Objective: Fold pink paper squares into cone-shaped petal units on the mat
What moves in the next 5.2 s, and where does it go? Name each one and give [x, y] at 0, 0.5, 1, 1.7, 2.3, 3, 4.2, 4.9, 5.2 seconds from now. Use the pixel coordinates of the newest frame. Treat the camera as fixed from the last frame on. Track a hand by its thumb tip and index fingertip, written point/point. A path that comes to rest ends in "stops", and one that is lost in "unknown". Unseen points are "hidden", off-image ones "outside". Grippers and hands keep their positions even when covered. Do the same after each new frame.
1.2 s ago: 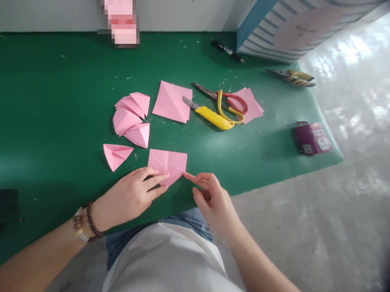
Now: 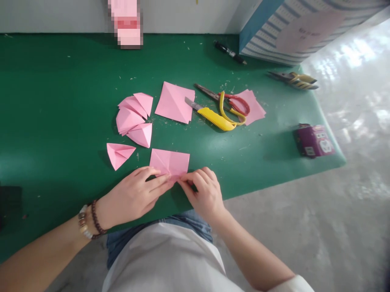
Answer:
left hand: [158, 193]/[177, 181] [161, 196]/[168, 185] [162, 197]/[167, 184] [164, 200]/[173, 182] [163, 201]/[175, 182] [163, 200]/[174, 181] [163, 201]/[173, 183] [161, 200]/[173, 184] [162, 203]/[177, 177]
right hand: [182, 177]/[183, 182] [194, 170]/[185, 171] [188, 183]/[183, 184] [178, 170]/[175, 170] [179, 169]/[176, 171] [178, 167]/[176, 169] [185, 204]/[182, 199] [200, 186]/[202, 182] [190, 172]/[188, 172]

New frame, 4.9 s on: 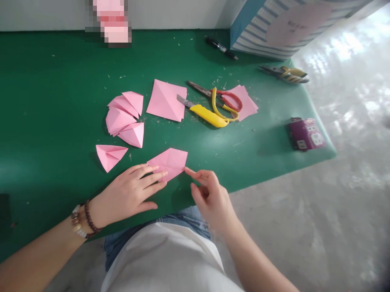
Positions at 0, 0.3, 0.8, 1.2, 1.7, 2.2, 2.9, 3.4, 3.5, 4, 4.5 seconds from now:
left hand: [155, 201]/[167, 183] [156, 203]/[170, 176] [157, 205]/[168, 174] [158, 206]/[167, 175] [158, 201]/[162, 185] [158, 195]/[160, 177] [156, 202]/[168, 182] [157, 202]/[165, 182] [157, 201]/[165, 183] [157, 203]/[167, 181] [157, 201]/[169, 181]
right hand: [194, 185]/[196, 181] [183, 171]/[182, 171] [165, 184]/[165, 188] [171, 177]/[172, 180] [192, 167]/[182, 169] [181, 183]/[175, 184] [173, 174]/[169, 174] stops

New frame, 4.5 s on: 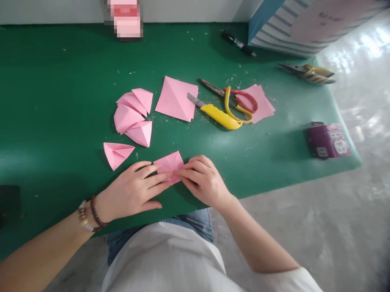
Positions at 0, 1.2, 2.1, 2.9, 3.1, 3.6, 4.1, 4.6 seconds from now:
left hand: [162, 202]/[176, 183] [156, 205]/[170, 183] [153, 207]/[165, 187] [153, 206]/[167, 185] [155, 209]/[171, 182] [160, 209]/[173, 181] [159, 210]/[172, 175] [159, 210]/[171, 188]
right hand: [180, 174]/[174, 174] [177, 191]/[172, 185] [178, 192]/[170, 183] [179, 195]/[171, 185] [179, 196]/[171, 185] [177, 178]/[178, 183] [167, 187]/[170, 195] [191, 178]/[191, 181]

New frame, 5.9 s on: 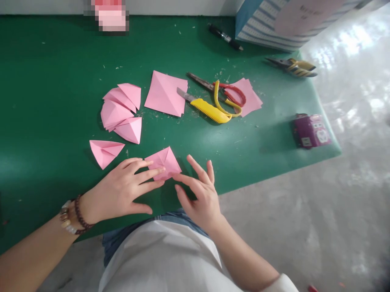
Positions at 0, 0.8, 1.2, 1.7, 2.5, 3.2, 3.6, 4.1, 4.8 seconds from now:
pink origami paper square: [163, 165] [162, 166] [162, 166] [164, 170] [155, 173] [158, 171] [159, 168] stops
left hand: [151, 207]/[164, 183] [152, 211]/[165, 169] [151, 207]/[165, 176] [156, 206]/[156, 187] [149, 174]/[152, 150] [147, 168]/[147, 159] [152, 171]/[150, 157] [148, 174]/[146, 160] [150, 170]/[139, 155]
right hand: [184, 184]/[175, 180] [166, 178]/[168, 185] [168, 179]/[165, 178] [179, 162]/[170, 162] [180, 166]/[171, 172] [173, 159]/[171, 148] [169, 158]/[168, 141] [170, 171]/[164, 141] [178, 167]/[171, 154]

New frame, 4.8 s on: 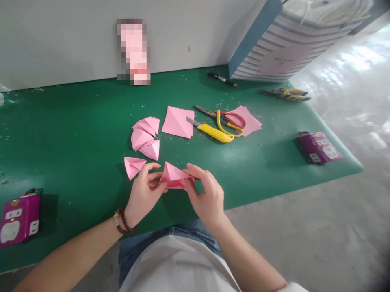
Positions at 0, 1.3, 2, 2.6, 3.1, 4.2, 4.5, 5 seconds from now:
pink origami paper square: [175, 176] [168, 180] [166, 179] [171, 184] [178, 188] [175, 190] [174, 192] [171, 189]
left hand: [168, 180]/[159, 168] [171, 188]/[162, 156] [165, 180]/[162, 155] [163, 179]/[169, 162] [170, 189]/[174, 170] [169, 185]/[172, 189] [168, 187]/[168, 198] [164, 184]/[169, 185]
right hand: [190, 178]/[184, 166] [181, 181]/[169, 178] [174, 183]/[165, 175] [182, 177]/[178, 172] [178, 178]/[180, 176] [184, 185]/[172, 177] [180, 184]/[172, 185] [182, 187]/[171, 178]

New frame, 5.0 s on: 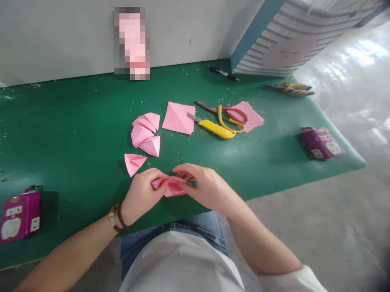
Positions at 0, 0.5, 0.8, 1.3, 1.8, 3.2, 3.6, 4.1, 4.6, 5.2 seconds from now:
pink origami paper square: [172, 186] [171, 184] [172, 185] [175, 189] [177, 194] [172, 186] [173, 180] [172, 175] [174, 180] [171, 180]
left hand: [165, 181]/[170, 181] [165, 177]/[166, 180] [166, 180]/[169, 178] [161, 179]/[167, 178] [163, 184]/[172, 185] [167, 176]/[171, 176] [165, 173]/[170, 172] [162, 167]/[166, 164] [171, 186]/[172, 167] [168, 186]/[170, 173]
right hand: [183, 183]/[172, 175] [181, 184]/[174, 178] [178, 178]/[174, 180] [181, 176]/[177, 181] [181, 181]/[175, 178] [175, 174]/[171, 173] [186, 187]/[183, 183] [168, 188]/[179, 157] [179, 172]/[177, 162] [177, 174]/[168, 167]

